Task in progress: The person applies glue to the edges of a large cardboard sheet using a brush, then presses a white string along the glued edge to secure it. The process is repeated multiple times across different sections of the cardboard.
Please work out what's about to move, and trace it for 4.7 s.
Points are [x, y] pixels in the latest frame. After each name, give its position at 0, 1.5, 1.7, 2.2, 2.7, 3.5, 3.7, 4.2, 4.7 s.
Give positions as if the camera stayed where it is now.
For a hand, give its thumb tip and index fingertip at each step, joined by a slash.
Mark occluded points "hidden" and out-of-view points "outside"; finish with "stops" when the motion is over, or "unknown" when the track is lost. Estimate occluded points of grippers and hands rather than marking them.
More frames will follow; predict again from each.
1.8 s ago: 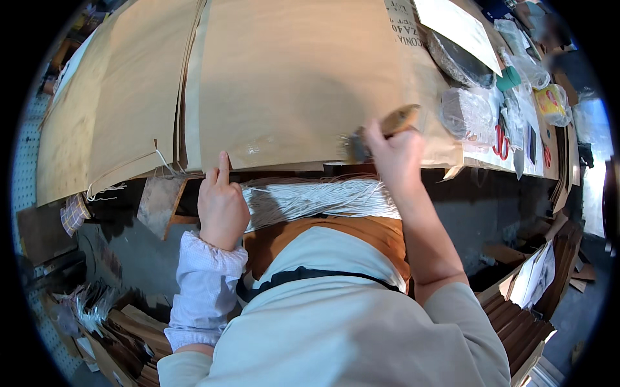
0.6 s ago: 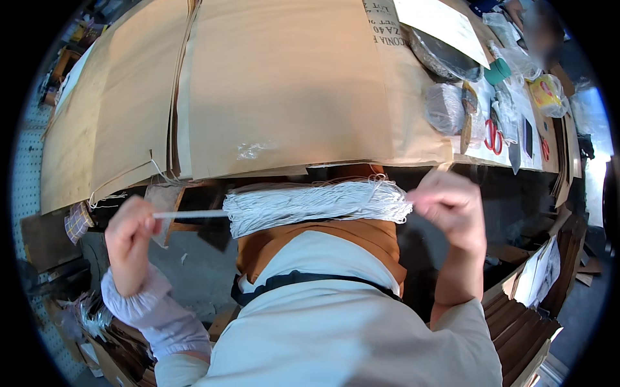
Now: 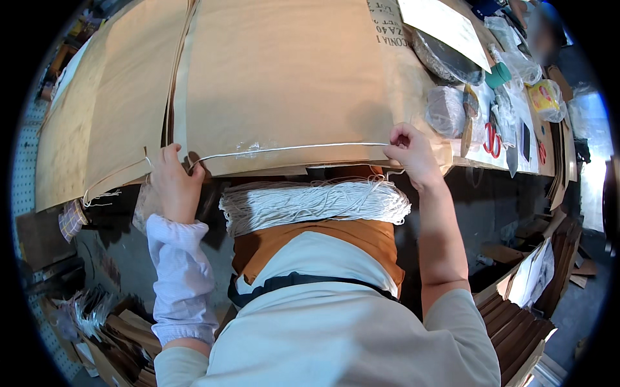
wooden-handled glue brush: [469, 118] [469, 118] [469, 118] [469, 118] [469, 118] [497, 77] [483, 63] [501, 69] [252, 162]
large brown paper sheet: [286, 73] [278, 56] [268, 27] [130, 59] [130, 88] stops
white string: [291, 147] [295, 147] [291, 150] [153, 169] [119, 170] stops
left hand: [189, 162]/[187, 154] [218, 160]/[197, 136] [201, 157]/[183, 142] [92, 181]/[99, 185] [92, 175]/[81, 174] [258, 184]/[255, 167] [271, 216]/[270, 206] [262, 222]/[269, 214] [212, 211]/[211, 201]
right hand: [383, 149]/[391, 146] [373, 141]/[387, 116] [402, 141]/[403, 122] [240, 132]/[236, 121] [280, 199]/[268, 177] [491, 76]/[492, 79] [479, 58]/[478, 65] [499, 62]/[501, 74] [263, 171]/[258, 153]

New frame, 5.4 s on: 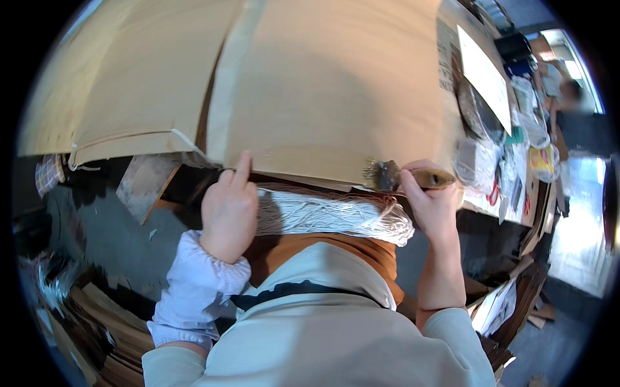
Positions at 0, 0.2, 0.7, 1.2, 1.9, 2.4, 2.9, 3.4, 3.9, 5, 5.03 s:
wooden-handled glue brush: [407, 177] [427, 176] [493, 179] [488, 185] stops
large brown paper sheet: [334, 77] [334, 77] [334, 77] [334, 77] [334, 77] [339, 78] [337, 73] [341, 63] [346, 57] [159, 35] [159, 32]
white string: hidden hidden hidden [352, 268] [353, 164] [340, 163] [344, 164] [345, 162] [346, 161] [130, 143] [132, 140]
left hand: [243, 201]/[244, 199] [239, 198]/[240, 199] [251, 204]/[250, 205] [215, 258]/[211, 256] [243, 151]/[244, 146] [255, 170]/[264, 152] [298, 162]/[300, 133] [253, 155]/[237, 120] [260, 155]/[243, 120] [72, 137]/[68, 140] [73, 135]/[65, 137]
right hand: [403, 170]/[401, 170] [421, 169]/[422, 172] [490, 195]/[492, 182] [407, 258]/[404, 255] [415, 184]/[425, 182] [403, 177]/[404, 172] [365, 168]/[382, 142] [405, 174]/[431, 158] [410, 169]/[423, 163] [199, 153]/[199, 122] [210, 180]/[204, 142]

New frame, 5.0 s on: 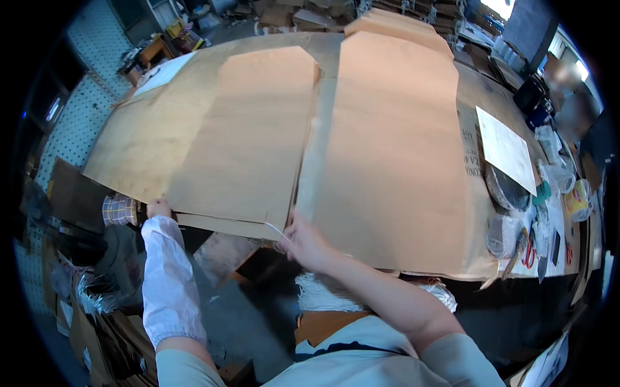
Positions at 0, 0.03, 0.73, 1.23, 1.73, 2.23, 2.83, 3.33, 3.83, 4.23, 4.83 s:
wooden-handled glue brush: [516, 252] [516, 252] [541, 233] [534, 197] [522, 214] [380, 257] [455, 259] [522, 241] [518, 248] stops
large brown paper sheet: [250, 135] [251, 134] [262, 140] stops
large brown paper sheet: [395, 145] [395, 145] [395, 145] [395, 145] [395, 145] [395, 145] [395, 145] [395, 145] [395, 145] [395, 145] [395, 189]
white string: hidden hidden hidden hidden hidden hidden hidden hidden [413, 308] [400, 253] [408, 257]
left hand: [164, 193]/[159, 194] [165, 192]/[157, 190] [360, 269]/[363, 259] [341, 302]/[344, 298] [342, 300]/[343, 301] [321, 281]/[321, 277] [318, 280]/[319, 277] [322, 283]/[320, 284] [305, 288]/[308, 289] [322, 242]/[321, 240] [327, 257]/[342, 247]
right hand: [289, 240]/[289, 217] [298, 261]/[294, 233] [538, 231]/[539, 231] [535, 187]/[535, 198] [535, 211]/[530, 218] [374, 260]/[375, 252] [453, 254]/[455, 258] [521, 250]/[523, 239] [446, 316]/[443, 313] [450, 257]/[453, 256] [451, 260]/[458, 259]

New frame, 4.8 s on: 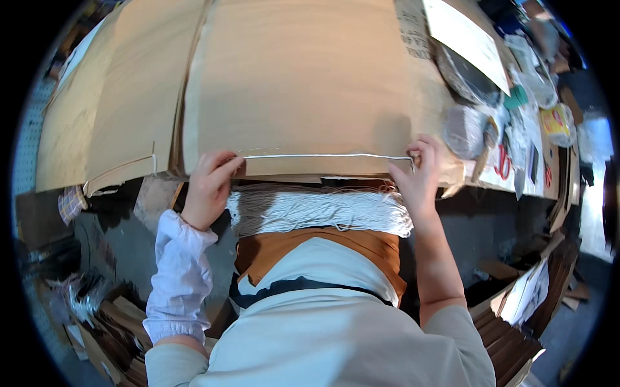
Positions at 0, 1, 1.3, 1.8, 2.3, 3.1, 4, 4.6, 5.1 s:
wooden-handled glue brush: [486, 145] [486, 145] [486, 145] [486, 145] [486, 145] [428, 180] [389, 146] [491, 148] [491, 148]
large brown paper sheet: [305, 77] [309, 66] [308, 42] [180, 47] [140, 79] stops
white string: [320, 156] [312, 154] [314, 157] [181, 166] [122, 161] stops
white string: hidden hidden hidden hidden hidden hidden hidden [316, 236] [319, 152]
left hand: [227, 175]/[238, 159] [250, 168]/[217, 133] [219, 158]/[196, 134] [112, 177]/[116, 182] [93, 171]/[82, 173] [273, 228]/[274, 226] [231, 199]/[231, 192] [243, 259]/[243, 258] [213, 163]/[212, 160]
right hand: [393, 157]/[403, 156] [374, 161]/[409, 132] [416, 158]/[426, 138] [278, 134]/[276, 116] [279, 209]/[263, 180] [441, 170]/[435, 167] [386, 133]/[398, 150] [419, 199]/[413, 184] [408, 167]/[409, 163]

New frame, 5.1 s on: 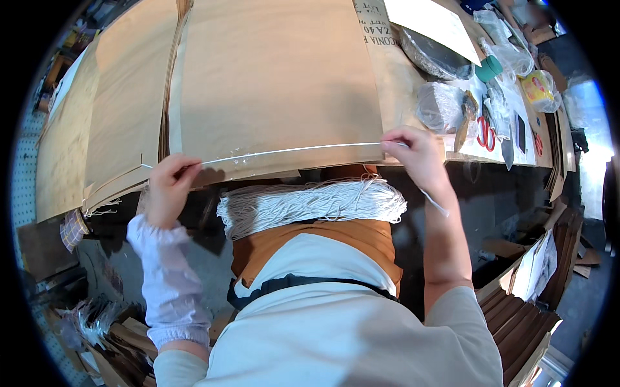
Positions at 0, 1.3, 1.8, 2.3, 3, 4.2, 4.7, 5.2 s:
wooden-handled glue brush: [467, 118] [467, 118] [467, 118] [467, 118] [467, 118] [478, 68] [405, 94] [243, 153]
large brown paper sheet: [278, 79] [273, 78] [270, 61] [223, 45] [128, 93] stops
white string: [295, 148] [286, 154] [291, 154] [250, 176] [114, 179] stops
left hand: [198, 169]/[196, 166] [246, 168]/[235, 146] [223, 169]/[196, 146] [163, 180]/[166, 183] [99, 178]/[93, 177] [261, 219]/[261, 220] [230, 224]/[233, 208] [218, 204]/[215, 200]
right hand: [383, 149]/[384, 146] [323, 148]/[322, 125] [367, 141]/[378, 121] [353, 139]/[348, 134] [318, 183]/[303, 169] [478, 55]/[482, 70] [431, 89]/[428, 99] [235, 161]/[234, 150]

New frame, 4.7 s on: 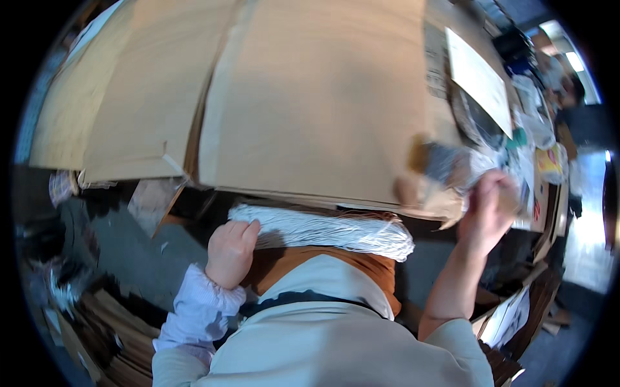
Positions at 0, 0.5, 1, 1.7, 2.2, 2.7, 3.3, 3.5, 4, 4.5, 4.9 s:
wooden-handled glue brush: [463, 172] [299, 186] [402, 188] [489, 188] stops
large brown paper sheet: [322, 92] [322, 92] [322, 92] [322, 92] [322, 92] [322, 92] [325, 92] [326, 94] [328, 84] [331, 63] [313, 60]
white string: hidden hidden hidden [287, 259] [335, 206] [334, 176] [318, 179] [318, 177] [325, 178] [326, 176] [300, 205]
left hand: [250, 239]/[257, 225] [242, 218]/[240, 213] [236, 216]/[236, 216] [248, 270]/[250, 265] [205, 191]/[209, 186] [231, 169]/[239, 161] [241, 170]/[237, 162] [243, 158]/[235, 159] [260, 180]/[227, 144] [257, 175]/[225, 143] [200, 180]/[201, 188]
right hand: [484, 174]/[478, 180] [286, 190]/[289, 178] [397, 179]/[398, 185] [473, 209]/[473, 190] [422, 220]/[420, 216] [405, 196]/[416, 193] [391, 176]/[395, 176] [393, 172]/[397, 163] [388, 185]/[422, 165] [401, 179]/[413, 164] [396, 184]/[400, 164]

